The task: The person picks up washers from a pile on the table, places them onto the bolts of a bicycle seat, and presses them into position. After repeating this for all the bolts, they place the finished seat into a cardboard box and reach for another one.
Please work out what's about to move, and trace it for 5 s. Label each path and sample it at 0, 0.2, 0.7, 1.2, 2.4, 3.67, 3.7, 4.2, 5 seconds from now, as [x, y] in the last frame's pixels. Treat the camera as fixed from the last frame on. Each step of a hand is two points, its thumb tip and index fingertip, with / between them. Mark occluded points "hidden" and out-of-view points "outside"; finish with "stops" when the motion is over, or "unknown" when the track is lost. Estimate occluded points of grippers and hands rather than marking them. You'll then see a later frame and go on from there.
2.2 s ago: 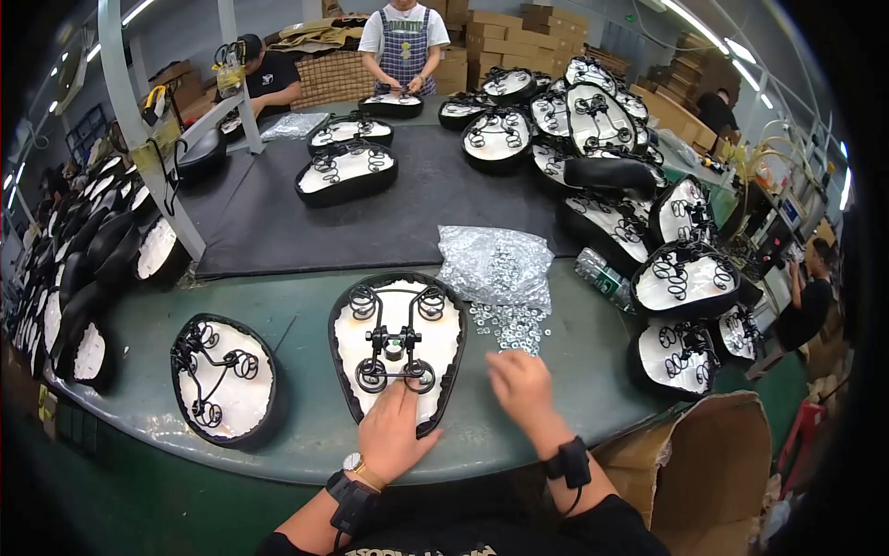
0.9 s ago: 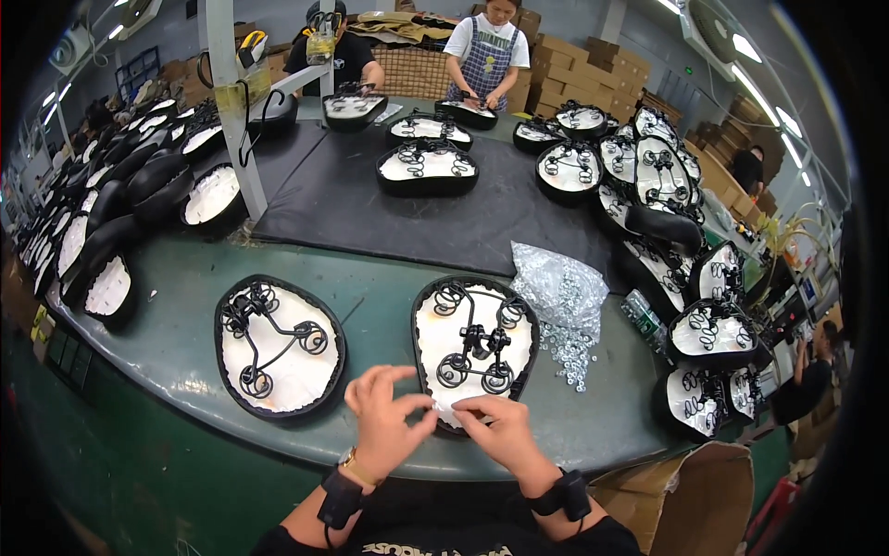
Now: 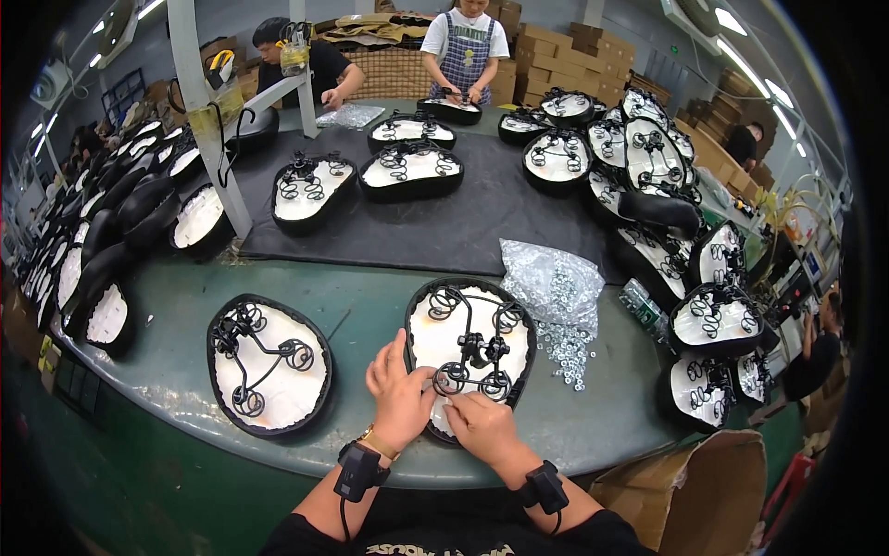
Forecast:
black bicycle seat with white underside and springs: [471, 352] [480, 351] [479, 353] [480, 353] [479, 349] [739, 442] [744, 454] [642, 527] hidden
black bicycle seat with white underside and springs: [269, 364] [269, 364] [269, 364] [269, 364] [269, 364] [280, 364] [280, 363] [311, 369] [455, 371]
left hand: [431, 389]/[431, 376] [440, 388]/[441, 374] [445, 392]/[441, 379] [447, 392]/[441, 380] [441, 414]/[447, 376] [344, 430]/[330, 409] [330, 431]/[313, 410] [336, 438]/[325, 420] [436, 404]/[417, 364]
right hand: [448, 408]/[447, 393] [452, 411]/[450, 385] [456, 413]/[458, 395] [458, 411]/[461, 399] [458, 408]/[456, 401] [725, 495]/[721, 479] [734, 502]/[729, 487] [629, 553]/outside [547, 356]/[556, 298]

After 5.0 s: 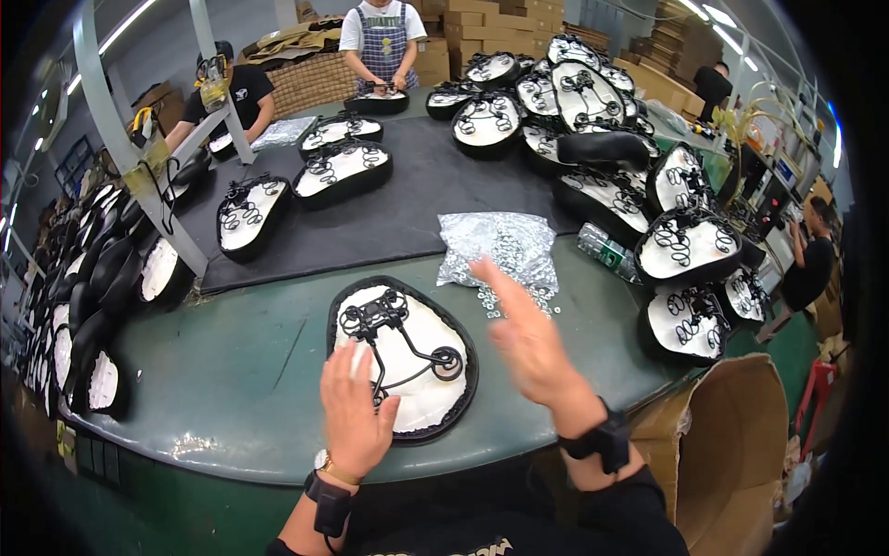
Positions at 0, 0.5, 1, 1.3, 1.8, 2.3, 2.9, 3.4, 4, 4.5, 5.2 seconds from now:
black bicycle seat with white underside and springs: [401, 357] [401, 355] [397, 353] [397, 351] [396, 350] [396, 349] [395, 350] [392, 348] [384, 347] stops
small silver washer: hidden hidden [505, 340] [467, 377] [461, 369] [459, 362] hidden hidden hidden hidden hidden
left hand: [394, 394]/[365, 358] [387, 395]/[382, 360] [442, 436]/[447, 418] [455, 422]/[433, 373] [457, 422]/[441, 370] [460, 421]/[443, 370] [468, 411]/[441, 371] [447, 422]/[432, 376] [446, 417]/[424, 382] [447, 419]/[424, 385] [449, 416]/[429, 378]
right hand: [483, 325]/[482, 262] [505, 298]/[504, 290] [507, 340]/[510, 340] [471, 383]/[472, 372] [462, 376]/[462, 366] [451, 368]/[457, 355] [460, 386]/[453, 362] [444, 401]/[439, 372] [438, 415]/[434, 378] [441, 413]/[444, 379] [439, 410]/[431, 376]

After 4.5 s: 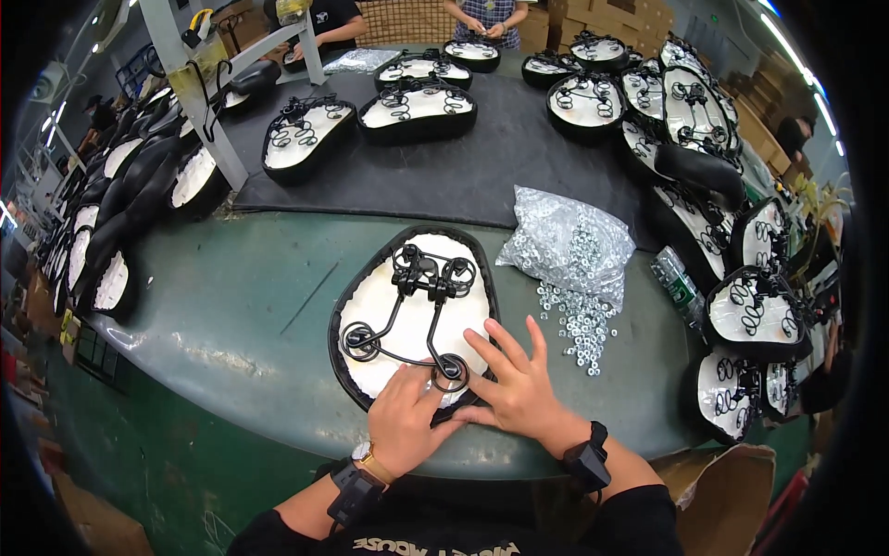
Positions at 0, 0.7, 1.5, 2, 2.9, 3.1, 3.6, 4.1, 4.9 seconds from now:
black bicycle seat with white underside and springs: [415, 321] [416, 319] [418, 321] [417, 320] [415, 323] [423, 325] [450, 327] [453, 326] [455, 319]
small silver washer: hidden hidden hidden hidden hidden [547, 316] [509, 405] [432, 437] [415, 363]
left hand: [460, 418]/[447, 376] [463, 415]/[454, 370] [465, 412]/[456, 369] [462, 410]/[454, 365] [446, 424]/[439, 379] [386, 419]/[384, 397] [459, 432]/[462, 416] [424, 441]/[424, 433] [415, 370]/[408, 366]
right hand: [456, 412]/[470, 374] [454, 406]/[457, 367] [462, 397]/[462, 365] [458, 399]/[463, 375] [543, 329]/[546, 314] [544, 328]/[544, 319] [510, 403]/[520, 393] [436, 431]/[440, 430] [443, 372]/[439, 368]

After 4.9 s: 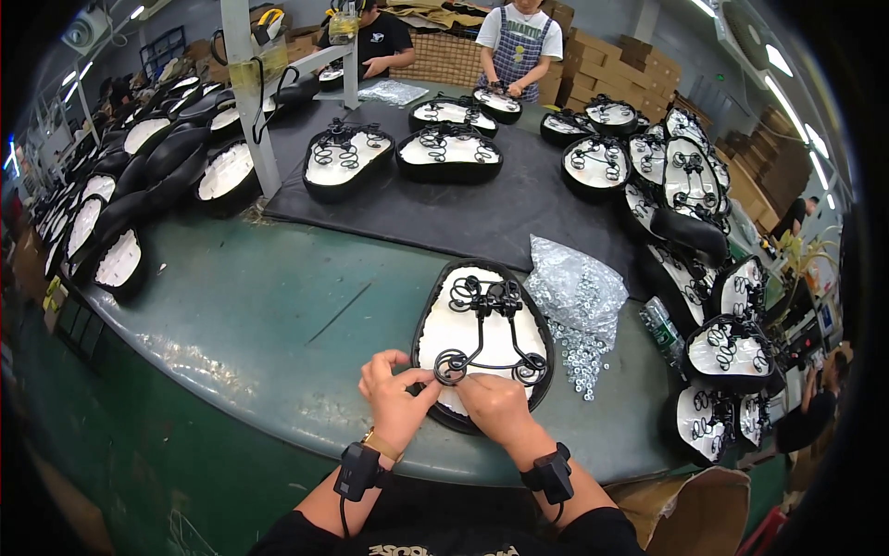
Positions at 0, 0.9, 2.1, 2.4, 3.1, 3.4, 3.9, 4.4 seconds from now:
left hand: [437, 387]/[431, 383] [444, 374]/[436, 369] [450, 385]/[441, 364] [442, 418]/[441, 375] [450, 422]/[448, 368] [444, 425]/[450, 366] [466, 431]/[447, 358] [455, 429]/[444, 360]

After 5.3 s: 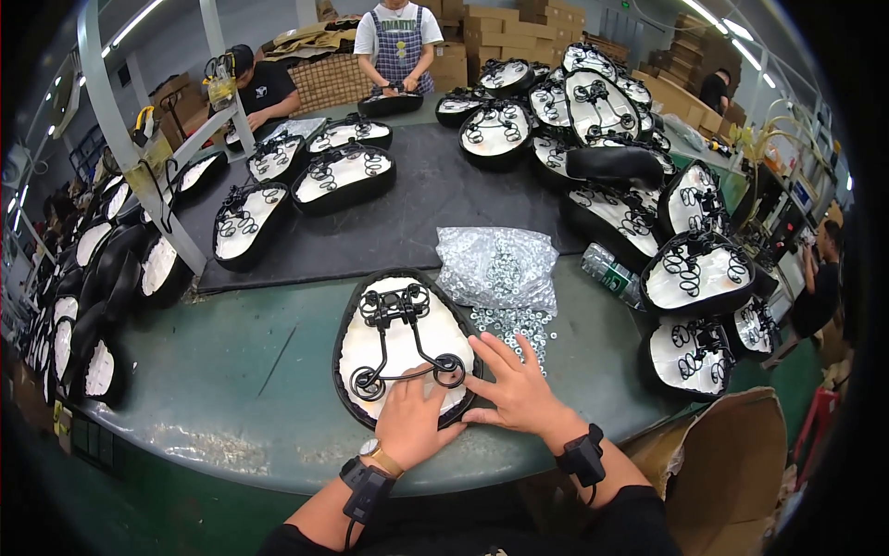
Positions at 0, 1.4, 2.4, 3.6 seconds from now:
black bicycle seat with white underside and springs: [406, 347] [373, 350] stops
left hand: [458, 427]/[447, 375] [416, 429]/[407, 396] [416, 431]/[410, 393] [419, 427]/[402, 389]
right hand: [465, 412]/[467, 375] [414, 439]/[417, 402] [412, 435]/[416, 402] [421, 427]/[421, 400]

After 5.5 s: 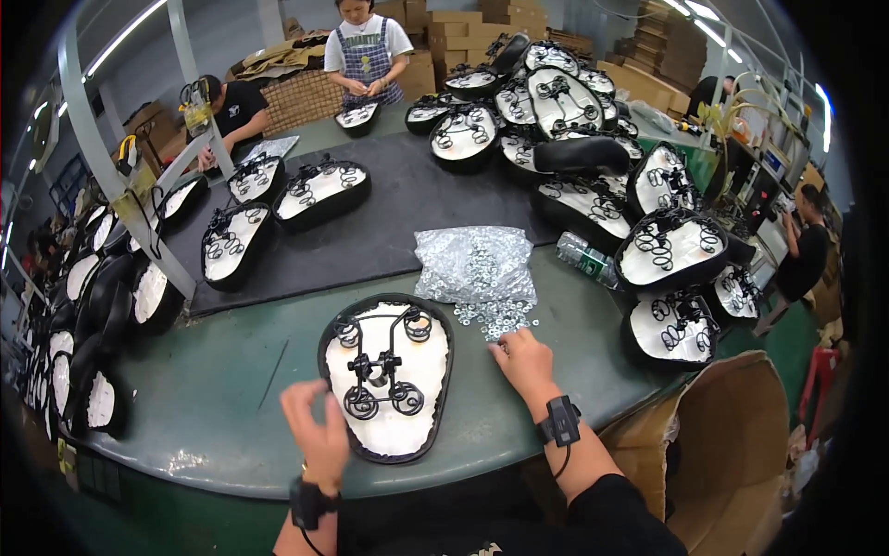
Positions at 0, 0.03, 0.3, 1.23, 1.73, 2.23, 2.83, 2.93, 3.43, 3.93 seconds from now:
black bicycle seat with white underside and springs: [386, 375] [386, 375] [388, 369] [393, 351] [400, 352] [395, 351] [393, 352] stops
small silver washer: hidden hidden [480, 367] [445, 380] [441, 378] [436, 376] hidden hidden hidden hidden
left hand: [338, 402]/[324, 384] [349, 419]/[334, 402] [414, 461]/[411, 443] [445, 425]/[413, 373] [448, 433]/[417, 377] [452, 423]/[422, 376] [451, 420]/[424, 376] [448, 420]/[424, 375] [440, 421]/[421, 374] [438, 426]/[411, 376]
right hand: [493, 349]/[501, 344] [492, 347]/[500, 343] [483, 369]/[487, 365] [450, 385]/[452, 376] [442, 385]/[440, 375] [430, 379]/[431, 371] [430, 405]/[428, 375] [429, 406]/[427, 377] [428, 406]/[428, 383] [431, 426]/[428, 401]

